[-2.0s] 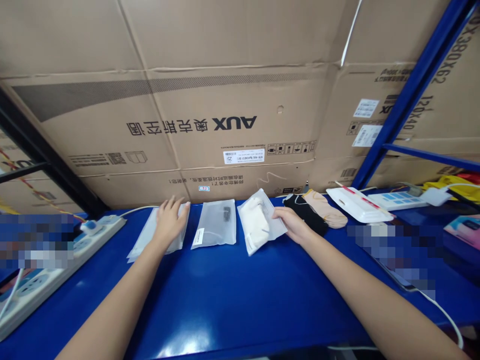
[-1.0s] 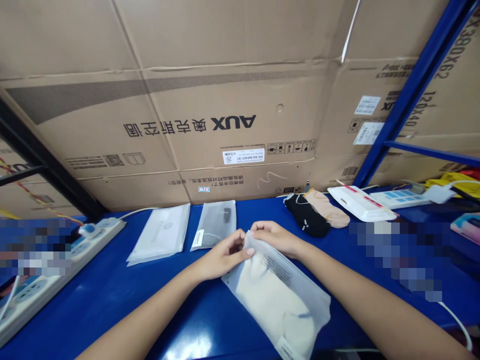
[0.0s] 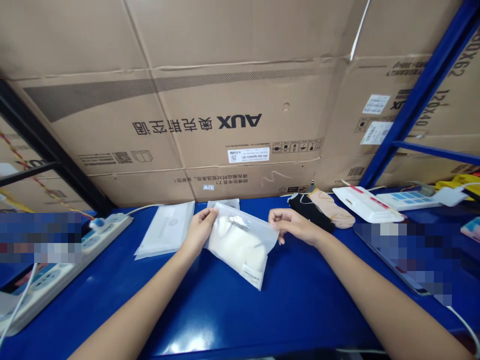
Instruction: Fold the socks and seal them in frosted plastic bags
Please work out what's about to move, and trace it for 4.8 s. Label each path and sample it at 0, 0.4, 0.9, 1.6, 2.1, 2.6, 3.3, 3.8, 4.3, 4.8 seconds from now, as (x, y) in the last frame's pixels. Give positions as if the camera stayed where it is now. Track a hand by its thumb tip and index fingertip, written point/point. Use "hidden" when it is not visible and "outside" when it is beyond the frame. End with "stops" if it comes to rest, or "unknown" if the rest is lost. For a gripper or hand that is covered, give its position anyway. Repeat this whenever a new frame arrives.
frosted plastic zip bag: (241, 242) (263, 282) (264, 243) (245, 216) (228, 223) (181, 215) (169, 228) (174, 224) (168, 225) (168, 225)
cream ankle socks: (240, 246) (258, 284) (258, 248) (285, 197) (279, 217) (278, 211) (280, 211) (279, 209) (282, 214) (282, 214)
frosted plastic zip bag: (223, 204) (223, 204) (223, 204) (223, 204) (223, 204) (223, 204) (223, 204) (223, 204) (223, 223) (246, 256)
dark gray ankle socks: (220, 221) (220, 221) (220, 221) (220, 221) (220, 221) (220, 221) (220, 221) (220, 221) (219, 226) (243, 258)
left hand: (221, 208)/(218, 216) (248, 228)/(246, 232) (237, 216)/(239, 224) (227, 212)/(225, 210) (207, 208)/(212, 209) (165, 200)/(167, 198) (180, 219)/(164, 210) (185, 212)/(172, 211) (232, 229)/(230, 213) (240, 223)/(239, 211)
right hand: (269, 226)/(274, 227) (256, 251)/(253, 244) (259, 225)/(259, 218) (302, 184)/(294, 182) (276, 213)/(280, 196) (274, 229)/(272, 211) (276, 229)/(269, 212) (274, 228)/(269, 213) (249, 236)/(247, 223) (252, 239)/(252, 235)

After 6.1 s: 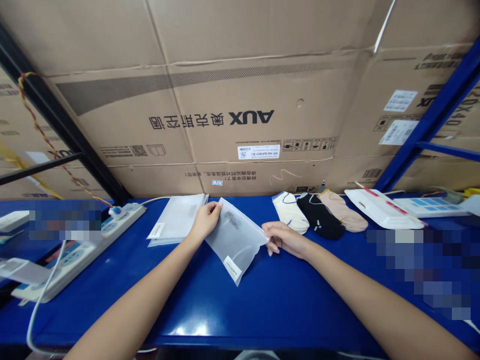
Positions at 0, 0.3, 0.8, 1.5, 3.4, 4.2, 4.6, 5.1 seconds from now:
frosted plastic zip bag: (235, 239) (250, 261) (255, 269) (266, 277) (189, 205) (182, 218) (176, 216) (176, 216)
dark gray ankle socks: (235, 240) (249, 262) (253, 270) (264, 277) (258, 239) (260, 216) (261, 218) (264, 215)
left hand: (223, 203)/(221, 213) (240, 215)/(236, 225) (245, 219)/(240, 227) (251, 222)/(246, 230) (175, 190)/(175, 192) (192, 211)/(178, 199) (226, 206)/(222, 194) (277, 209)/(266, 198)
right hand: (263, 234)/(272, 238) (256, 232)/(258, 229) (257, 229)/(256, 229) (253, 249)/(253, 240) (262, 218)/(266, 202) (258, 241)/(249, 225) (305, 200)/(308, 193) (309, 209)/(318, 198)

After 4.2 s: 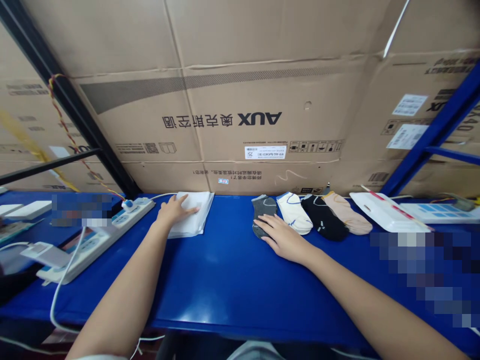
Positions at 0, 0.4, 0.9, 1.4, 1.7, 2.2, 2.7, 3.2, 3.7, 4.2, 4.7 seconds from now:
dark gray ankle socks: (264, 215) (265, 217) (268, 214) (271, 213) (277, 217) (275, 217) (276, 224) (256, 214) (259, 215) (251, 210) (252, 209)
left hand: (199, 207)/(185, 196) (231, 204)/(228, 192) (282, 208)/(271, 197) (300, 219)/(291, 207) (277, 200)/(270, 192) (276, 197)/(270, 198) (269, 195)/(269, 203) (250, 204)/(253, 208) (247, 203)/(249, 206) (243, 215)/(251, 206) (245, 214)/(250, 206)
right hand: (262, 239)/(253, 223) (310, 200)/(312, 194) (313, 210)/(322, 200) (314, 205)/(320, 198) (293, 208)/(295, 197) (284, 216)/(289, 202) (278, 221)/(274, 211) (260, 225)/(263, 224) (248, 214)/(258, 215) (249, 216)/(256, 216) (252, 213)/(255, 217)

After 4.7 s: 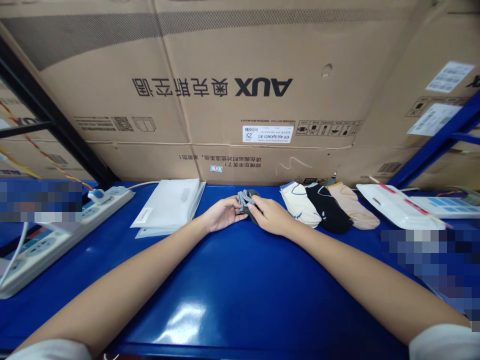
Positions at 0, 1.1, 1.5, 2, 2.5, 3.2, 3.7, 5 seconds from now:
dark gray ankle socks: (249, 202) (249, 203) (249, 203) (249, 201) (250, 201) (250, 201) (263, 246) (252, 245)
left hand: (241, 208)/(247, 198) (241, 209)/(247, 199) (244, 207)/(247, 199) (240, 213)/(246, 198) (243, 208)/(245, 199) (252, 199)/(252, 201) (245, 214)/(252, 212) (244, 209)/(247, 203)
right hand: (249, 207)/(253, 211) (248, 216)/(254, 213) (246, 214)/(253, 212) (250, 210)/(252, 211) (249, 211)/(253, 211) (247, 217)/(256, 219) (252, 219)/(251, 215) (252, 214)/(246, 215)

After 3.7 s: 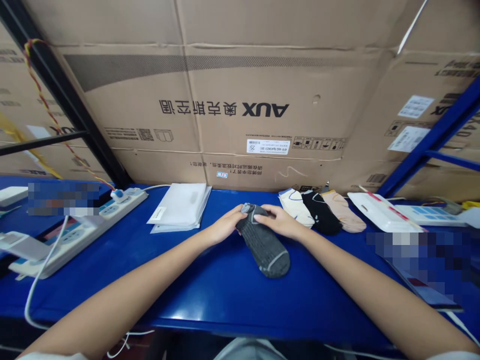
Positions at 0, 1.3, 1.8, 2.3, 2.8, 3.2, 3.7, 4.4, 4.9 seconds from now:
frosted plastic zip bag: (179, 204) (179, 204) (180, 204) (185, 203) (236, 224) (241, 212) (253, 192) (254, 206) (241, 199)
dark gray ankle socks: (263, 242) (253, 241) (251, 241) (250, 238) (251, 244) (252, 254) (251, 228) (253, 245) (249, 228)
left hand: (248, 214)/(254, 212) (248, 210)/(250, 205) (208, 193)/(202, 194) (211, 199)/(209, 205) (243, 224)/(247, 228) (237, 206)/(236, 211) (243, 209)/(240, 195) (253, 215)/(256, 209) (237, 204)/(246, 205)
right hand: (254, 218)/(253, 215) (254, 214)/(249, 216) (256, 212)/(251, 220) (258, 212)/(251, 215) (253, 217)/(247, 213) (248, 223)/(249, 228) (264, 205)/(258, 204) (253, 213)/(250, 207) (249, 225)/(248, 227)

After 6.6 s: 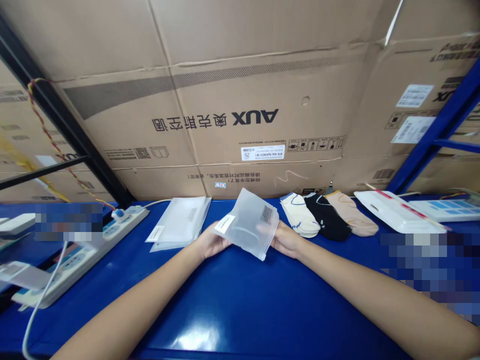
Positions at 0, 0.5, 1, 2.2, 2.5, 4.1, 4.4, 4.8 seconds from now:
frosted plastic zip bag: (248, 223) (251, 237) (250, 236) (254, 239) (256, 238) (253, 242) (253, 237) (253, 238)
dark gray ankle socks: (249, 226) (251, 239) (251, 238) (253, 241) (255, 240) (253, 243) (253, 238) (253, 239)
left hand: (237, 217)/(242, 219) (250, 224)/(251, 223) (246, 219)/(248, 222) (254, 228)/(256, 227) (254, 229)/(257, 226) (271, 286)/(275, 233) (262, 275)/(274, 234) (256, 271)/(274, 236)
right hand: (257, 229)/(251, 221) (250, 253)/(243, 237) (251, 236)/(246, 226) (252, 233)/(253, 233) (260, 218)/(258, 223) (246, 268)/(234, 241) (256, 259)/(238, 251) (256, 259)/(240, 251)

